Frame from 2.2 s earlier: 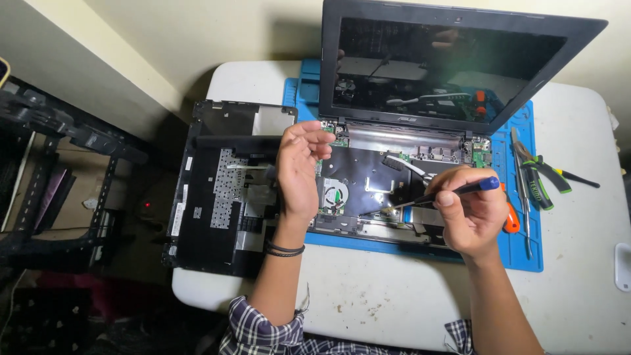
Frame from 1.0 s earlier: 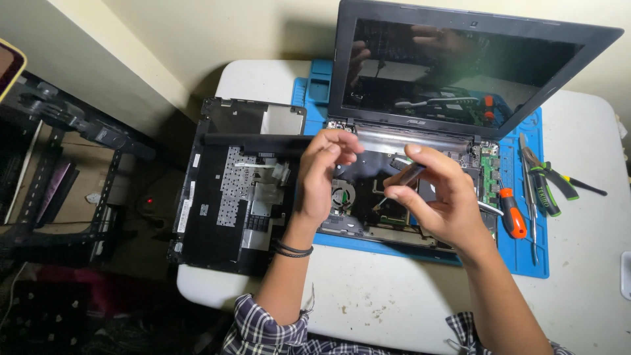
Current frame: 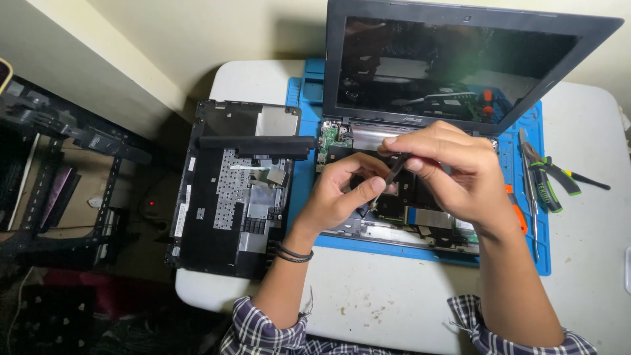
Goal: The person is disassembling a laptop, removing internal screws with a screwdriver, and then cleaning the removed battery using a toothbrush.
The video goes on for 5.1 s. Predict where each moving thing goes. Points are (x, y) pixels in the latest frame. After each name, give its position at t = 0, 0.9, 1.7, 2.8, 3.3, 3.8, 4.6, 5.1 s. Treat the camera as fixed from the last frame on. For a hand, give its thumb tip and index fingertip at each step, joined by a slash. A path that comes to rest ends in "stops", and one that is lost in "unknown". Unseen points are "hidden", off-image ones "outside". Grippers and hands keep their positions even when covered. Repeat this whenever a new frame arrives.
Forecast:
black screwdriver with blue cap: (386, 182) (390, 180) (391, 176) (396, 174) (397, 177) (404, 173) (404, 173) (402, 181)
left hand: (386, 182)/(392, 175) (394, 190)/(395, 183) (386, 183)/(397, 184) (388, 176)/(400, 182) (391, 180)/(400, 183) (404, 190)/(402, 172) (404, 184)/(414, 195) (398, 188)/(406, 179)
right hand: (403, 155)/(388, 145) (382, 167)/(375, 160) (400, 164)/(377, 143) (397, 160)/(384, 144) (397, 163)/(386, 149) (397, 163)/(396, 151) (397, 170)/(396, 165) (453, 144)/(444, 135)

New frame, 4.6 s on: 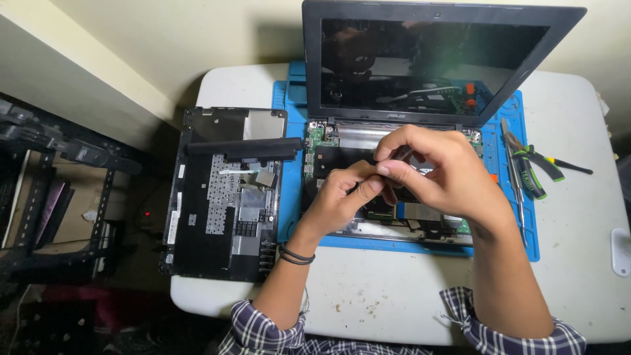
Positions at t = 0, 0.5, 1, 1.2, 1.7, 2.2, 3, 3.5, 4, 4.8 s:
black screwdriver with blue cap: (386, 170) (386, 177) (414, 207) (412, 207) hidden hidden (384, 209) hidden hidden hidden
white and grey toothbrush: (419, 177) (419, 177) (408, 168) (406, 168) (314, 163) (254, 172) (258, 171) (354, 190) (351, 168) (358, 183)
long black laptop battery: (244, 149) (244, 149) (244, 149) (244, 149) (244, 149) (242, 153) (276, 136) (325, 161) (327, 172) (336, 168)
left hand: (387, 180)/(399, 190) (382, 184)/(389, 175) (397, 207)/(404, 201) (396, 207)/(404, 203) (395, 207)/(384, 200) (352, 195)/(343, 178) (332, 185)/(338, 153) (292, 150)/(344, 122) (304, 159)/(331, 157) (312, 151)/(339, 157)
right hand: (379, 166)/(378, 162) (434, 138)/(426, 130) (415, 170)/(424, 170) (421, 169)/(424, 164) (351, 169)/(346, 154) (303, 176)/(281, 145) (356, 156)/(316, 115) (388, 188)/(365, 149) (410, 167)/(402, 147) (395, 184)/(412, 190)

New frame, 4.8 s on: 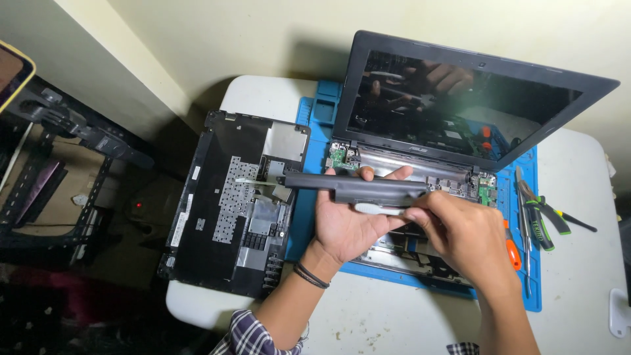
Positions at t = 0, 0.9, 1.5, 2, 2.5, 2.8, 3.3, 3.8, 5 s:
white and grey toothbrush: (410, 213) (411, 214) (397, 208) (424, 195) (425, 200) (426, 201) (416, 208) (422, 210) (428, 208)
left hand: (338, 168)/(366, 178) (341, 169)/(367, 183) (350, 173)/(380, 190) (347, 176)/(381, 184) (343, 173)/(389, 178) (340, 171)/(373, 183) stops
right hand: (415, 211)/(431, 219) (416, 206)/(429, 218) (413, 204)/(401, 197) (444, 190)/(433, 191) (439, 196)/(438, 199) (454, 193)/(443, 205) (439, 197)/(433, 210) (440, 200)/(442, 213) (446, 200)/(445, 214)

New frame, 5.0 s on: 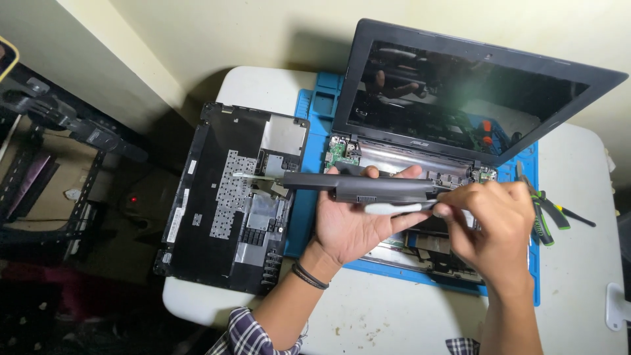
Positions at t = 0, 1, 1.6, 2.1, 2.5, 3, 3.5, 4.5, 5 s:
white and grey toothbrush: (430, 205) (428, 199) (418, 207) (418, 204) (413, 197) (446, 180) (445, 183) (442, 197) (508, 183)
long black laptop battery: (358, 187) (360, 190) (359, 186) (362, 190) (379, 199) (383, 184) (385, 191) (390, 193) (401, 208)
left hand: (338, 167)/(372, 176) (341, 166)/(379, 173) (337, 163)/(375, 180) (349, 166)/(385, 183) (341, 180)/(395, 194) (386, 185)/(408, 209) (380, 185)/(395, 209) (376, 190)/(394, 223) (389, 207)/(396, 237)
right hand: (448, 196)/(448, 211) (444, 193)/(445, 205) (438, 195)/(437, 206) (436, 196)/(433, 207) (426, 193)/(426, 199) (463, 181)/(454, 186) (459, 179)/(452, 189) (458, 190)/(447, 204) (526, 179)/(512, 185)

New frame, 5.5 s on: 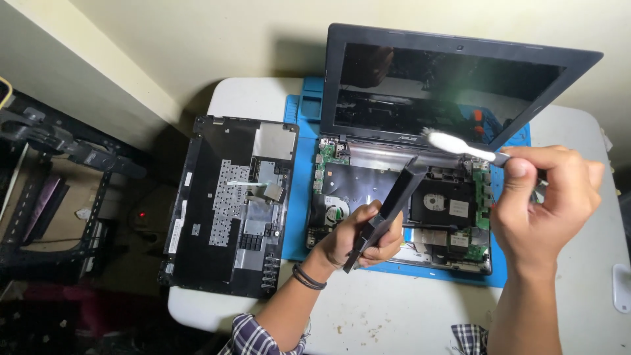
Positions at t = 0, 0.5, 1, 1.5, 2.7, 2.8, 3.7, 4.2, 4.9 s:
white and grey toothbrush: (501, 160) (473, 174) (502, 165) (485, 167) (441, 185) (450, 177) (418, 222) (429, 190) (446, 181)
long black laptop battery: (386, 214) (381, 191) (383, 188) (383, 186) (379, 188) (380, 187) (361, 193) (378, 193) (369, 197)
left hand: (378, 208)/(382, 244) (395, 207)/(386, 203) (392, 202)/(391, 197) (385, 201)/(391, 193) (368, 195)/(379, 152) (370, 195)/(381, 150) (350, 173)/(365, 170) (359, 180)/(372, 164) (368, 190)/(379, 150)
right hand: (523, 153)/(508, 166) (495, 169)/(478, 174) (523, 165)/(512, 166) (508, 163)/(493, 170) (459, 175)/(451, 192) (471, 170)/(459, 183) (425, 215)/(427, 224) (441, 182)/(445, 197) (466, 172)/(459, 188)

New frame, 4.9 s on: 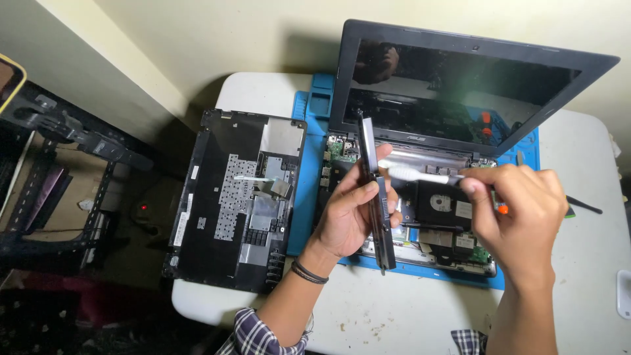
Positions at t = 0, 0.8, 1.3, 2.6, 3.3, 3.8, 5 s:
white and grey toothbrush: (455, 180) (463, 157) (442, 192) (423, 219) (423, 177) (449, 172) (453, 164)
long black laptop battery: (377, 194) (380, 207) (375, 210) (374, 213) (381, 218) (388, 218) (377, 221)
left hand: (377, 186)/(389, 147) (386, 203)/(412, 168) (376, 183)/(402, 150) (365, 169)/(379, 141) (374, 176)/(415, 191) (394, 187)/(406, 189) (376, 178)/(410, 179)
right hand: (476, 172)/(468, 188) (481, 151)/(469, 166) (459, 183)/(456, 199) (432, 212)/(437, 221) (438, 173)/(435, 184) (467, 166)/(460, 178) (472, 162)/(461, 172)

